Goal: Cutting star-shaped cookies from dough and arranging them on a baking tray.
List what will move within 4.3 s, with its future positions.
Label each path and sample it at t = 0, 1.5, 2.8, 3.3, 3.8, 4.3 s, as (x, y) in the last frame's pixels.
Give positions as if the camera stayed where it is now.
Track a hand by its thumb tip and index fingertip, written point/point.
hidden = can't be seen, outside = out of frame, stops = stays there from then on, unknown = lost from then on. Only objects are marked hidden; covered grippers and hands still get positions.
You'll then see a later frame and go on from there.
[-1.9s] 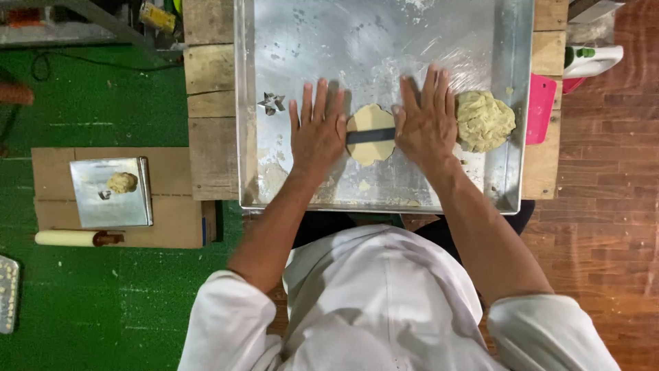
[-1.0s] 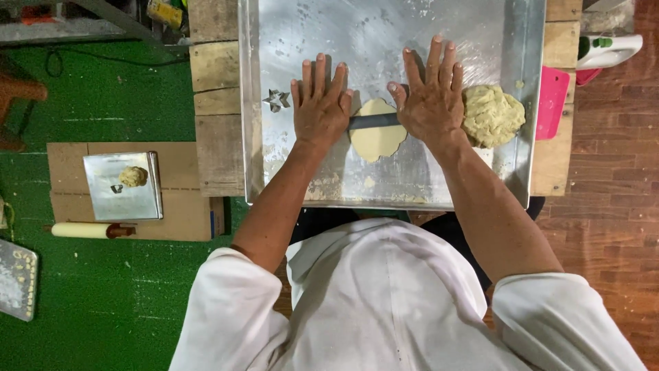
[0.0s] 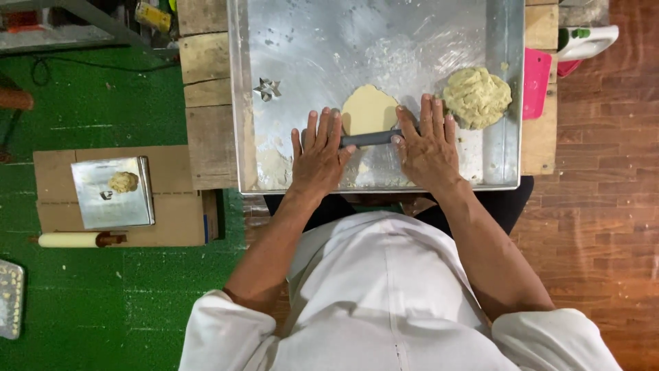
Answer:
dark gray rolling pin: (371, 138) (366, 121) (390, 176) (390, 176) (390, 176) (378, 175)
flattened dough piece: (370, 115) (370, 115) (373, 123) (369, 129) (365, 113) (360, 113)
left hand: (353, 146)/(336, 114) (339, 105)/(330, 82) (371, 99)/(368, 99) (371, 150)/(369, 113) (349, 115)/(344, 89) (348, 152)/(349, 144)
right hand: (397, 138)/(400, 109) (387, 94)/(394, 70) (406, 133)/(407, 105) (386, 128)/(383, 125) (391, 96)/(388, 80) (400, 185)/(399, 163)

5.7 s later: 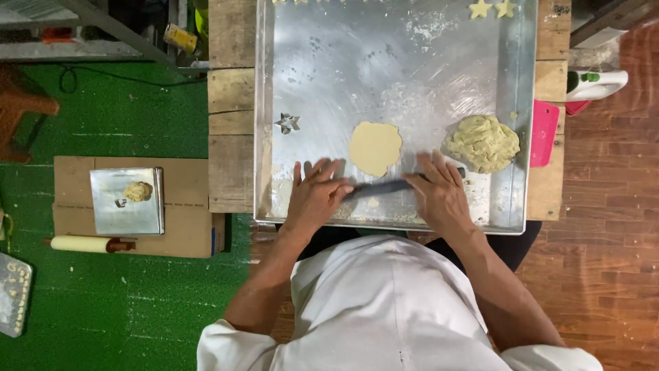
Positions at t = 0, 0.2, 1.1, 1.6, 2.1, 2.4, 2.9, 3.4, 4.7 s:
dark gray rolling pin: (393, 185) (391, 208) (395, 188) (399, 191) (413, 198) (410, 195) (414, 196) (414, 196) (378, 165)
metal star cookie cutter: (287, 124) (287, 124) (287, 124) (287, 124) (300, 127) (361, 140) (373, 135) stops
left hand: (354, 189)/(348, 180) (350, 155)/(349, 138) (366, 136)/(366, 131) (294, 137)/(292, 128) (303, 135)/(303, 132) (357, 148)/(358, 131) (362, 150)/(363, 121) (359, 144)/(357, 137) (347, 171)/(346, 156)
right hand: (414, 186)/(405, 179) (414, 200)/(402, 189) (396, 139)/(395, 120) (407, 197)/(405, 180) (427, 207)/(424, 192) (431, 205)/(428, 190) (384, 155)/(384, 134) (375, 148)/(375, 129) (405, 169)/(402, 161)

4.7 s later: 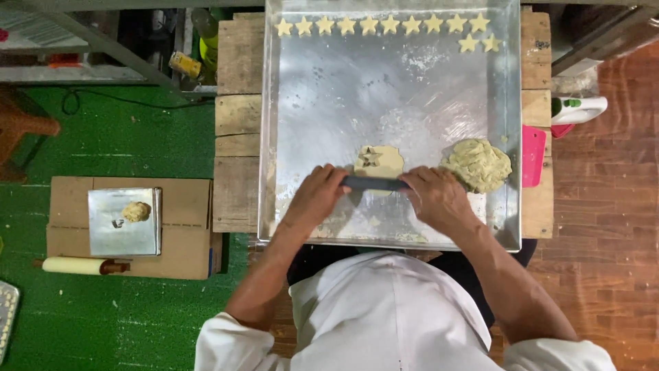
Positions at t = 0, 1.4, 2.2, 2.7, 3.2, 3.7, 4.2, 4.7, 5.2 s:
dark gray rolling pin: (379, 184) (371, 155) (370, 159) (374, 159) (377, 208) (378, 203) (385, 206) stops
metal star cookie cutter: (370, 157) (370, 157) (370, 157) (370, 157) (365, 154) (361, 154) (388, 190) (385, 184) (387, 159)
left hand: (350, 190)/(348, 176) (335, 136)/(332, 131) (339, 145)/(334, 124) (340, 151)/(335, 134) (364, 166)/(354, 147) (365, 160)/(359, 152) (384, 198)/(380, 181) (385, 194)/(378, 175) (336, 170)/(333, 164)
right hand: (405, 187)/(402, 180) (406, 139)/(400, 112) (404, 144)/(400, 112) (391, 166)/(403, 149) (409, 216)/(417, 203) (413, 211)/(415, 199) (398, 205)/(406, 183) (394, 192)/(395, 177) (396, 168)/(397, 152)

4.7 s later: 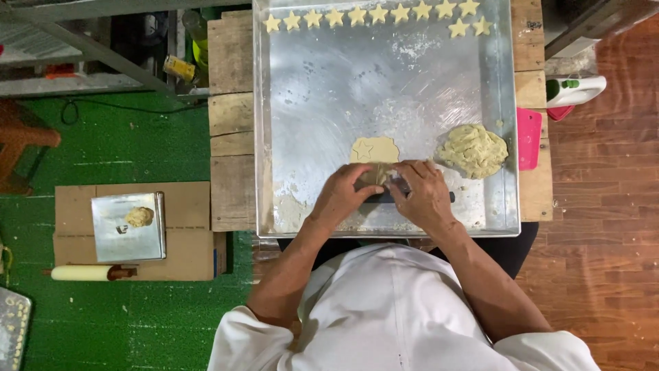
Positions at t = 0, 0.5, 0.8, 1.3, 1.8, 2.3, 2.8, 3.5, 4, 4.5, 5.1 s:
dark gray rolling pin: (387, 197) (387, 197) (387, 197) (387, 197) (379, 200) (382, 166) (386, 155) (383, 152) (380, 143) (382, 155) (380, 149)
metal star cookie cutter: (382, 176) (383, 151) stops
left hand: (382, 186)/(374, 168) (332, 165)/(329, 159) (337, 168)/(331, 163) (337, 169)/(332, 163) (348, 206)/(344, 192) (349, 170)/(348, 156) (348, 145)/(341, 152) (342, 130)/(346, 116) (345, 117)/(348, 99) (345, 141)/(346, 122) (345, 128)/(347, 115)
right hand: (391, 184)/(392, 169) (393, 160)/(393, 144) (391, 159)/(391, 142) (388, 159)/(390, 141) (401, 191)/(399, 178) (413, 173)/(411, 157) (411, 160)/(408, 147) (415, 150)/(408, 142) (415, 137)/(408, 137) (410, 158)/(410, 148) (414, 144)/(406, 139)

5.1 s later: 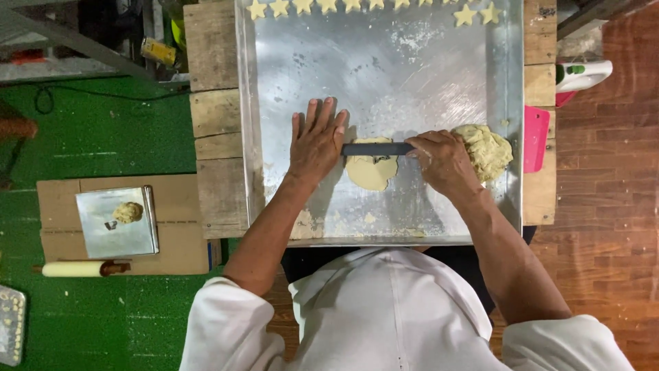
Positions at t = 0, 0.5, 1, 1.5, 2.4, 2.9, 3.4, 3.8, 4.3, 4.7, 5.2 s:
dark gray rolling pin: (379, 149) (374, 164) (376, 206) (368, 157) (368, 151) (360, 179) (355, 230) stops
metal star cookie cutter: (380, 155) (380, 155) (380, 155) (380, 155) (380, 155) (380, 155) (381, 154) (380, 155) (377, 155) (382, 155) (382, 187)
left hand: (341, 129)/(344, 112) (350, 148)/(332, 145) (348, 208)/(338, 193) (342, 166)/(328, 157) (339, 140)/(327, 135) (333, 185)/(317, 181) (338, 220)/(321, 222) (334, 214)/(322, 217) (332, 212)/(323, 215) (341, 203)/(341, 196) (366, 191)/(368, 178)
right hand: (416, 148)/(407, 142) (397, 150)/(396, 145) (401, 221)/(403, 202) (400, 131)/(397, 114) (402, 123)/(404, 92) (398, 146)/(399, 136) (392, 164)/(396, 154) (394, 161)/(395, 159) (387, 156)/(386, 158) (393, 157)/(391, 160) (385, 201)/(400, 171)

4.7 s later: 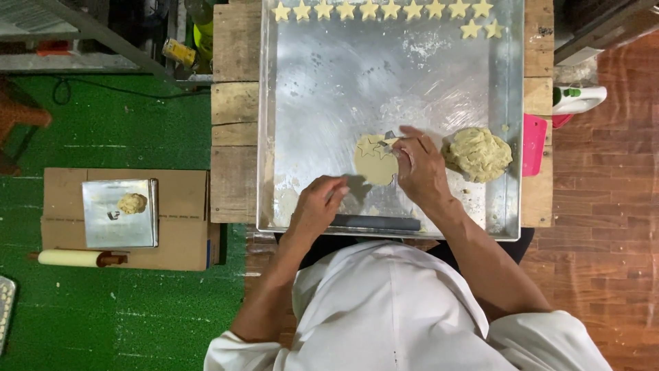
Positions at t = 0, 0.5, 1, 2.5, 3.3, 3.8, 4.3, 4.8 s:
metal star cookie cutter: (389, 142) (388, 168) (394, 182) (391, 194) (379, 176) (371, 166) (368, 164) (366, 163)
left hand: (347, 189)/(347, 183) (372, 176)/(374, 163) (380, 186)/(381, 175) (368, 192)/(359, 163) (367, 178)/(374, 175) (355, 172)/(357, 169) stops
right hand: (398, 147)/(396, 150) (389, 185)/(406, 156) (396, 189)/(402, 169) (405, 186)/(412, 172) (390, 187)/(390, 179) (382, 170)/(383, 164) stops

